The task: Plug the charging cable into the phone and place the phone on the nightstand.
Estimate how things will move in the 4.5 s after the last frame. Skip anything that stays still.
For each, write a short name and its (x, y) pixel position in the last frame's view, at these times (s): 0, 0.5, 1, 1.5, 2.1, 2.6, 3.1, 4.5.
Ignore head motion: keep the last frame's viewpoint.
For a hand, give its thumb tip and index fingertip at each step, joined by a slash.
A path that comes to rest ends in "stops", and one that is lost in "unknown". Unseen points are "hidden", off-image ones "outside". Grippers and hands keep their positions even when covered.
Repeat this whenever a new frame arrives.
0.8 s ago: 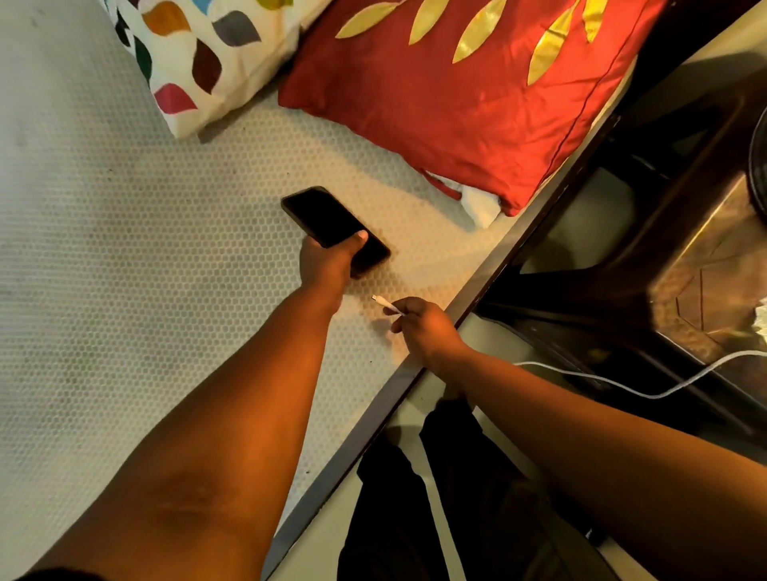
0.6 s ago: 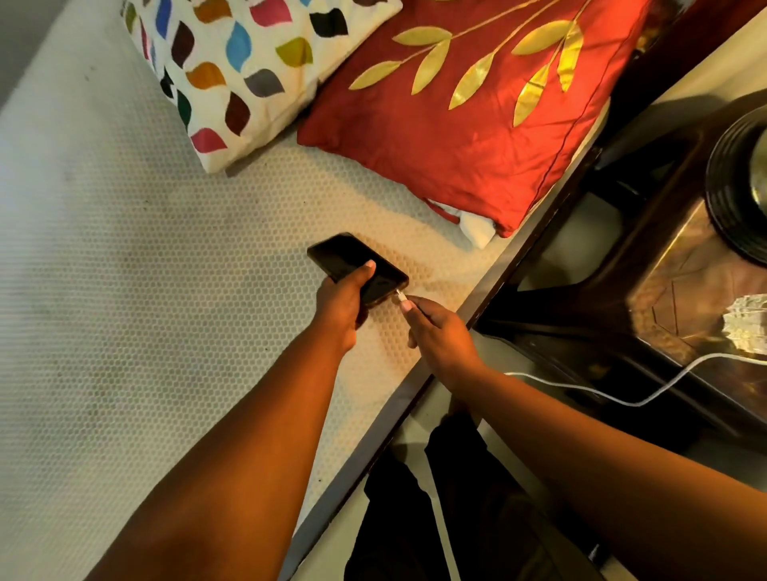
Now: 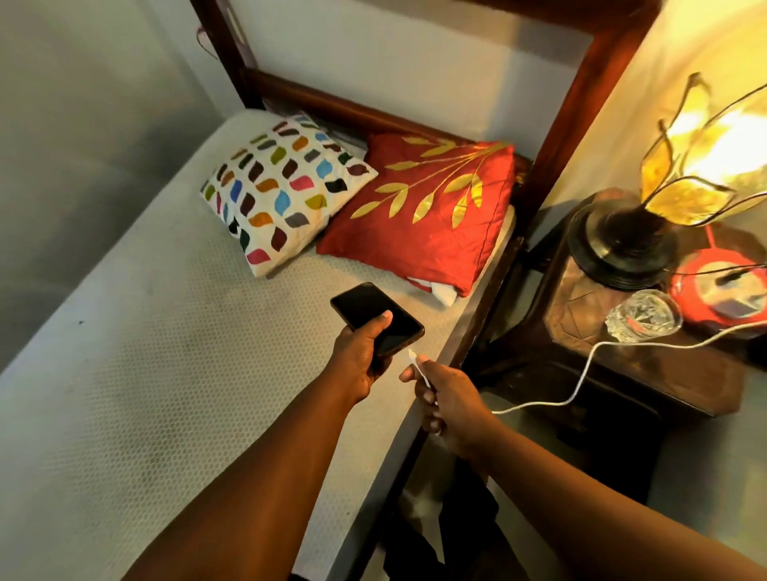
black smartphone: (378, 319) (413, 331) (577, 347) (607, 355) (634, 409) (670, 391) (731, 429) (734, 394)
white charging cable: (551, 404) (605, 459) outside outside outside outside outside (737, 494)
left hand: (388, 318)/(379, 320) (436, 336)/(415, 330) (616, 347)/(607, 351) (660, 366)/(594, 356) (684, 425)/(618, 408) (708, 403)/(677, 390) (763, 449)/(721, 422) (708, 411)/(731, 423)
right hand: (420, 355)/(400, 382) (461, 381)/(441, 418) (668, 382)/(678, 441) (723, 417)/(747, 475) outside/(704, 514) outside outside (763, 413)/(749, 403)

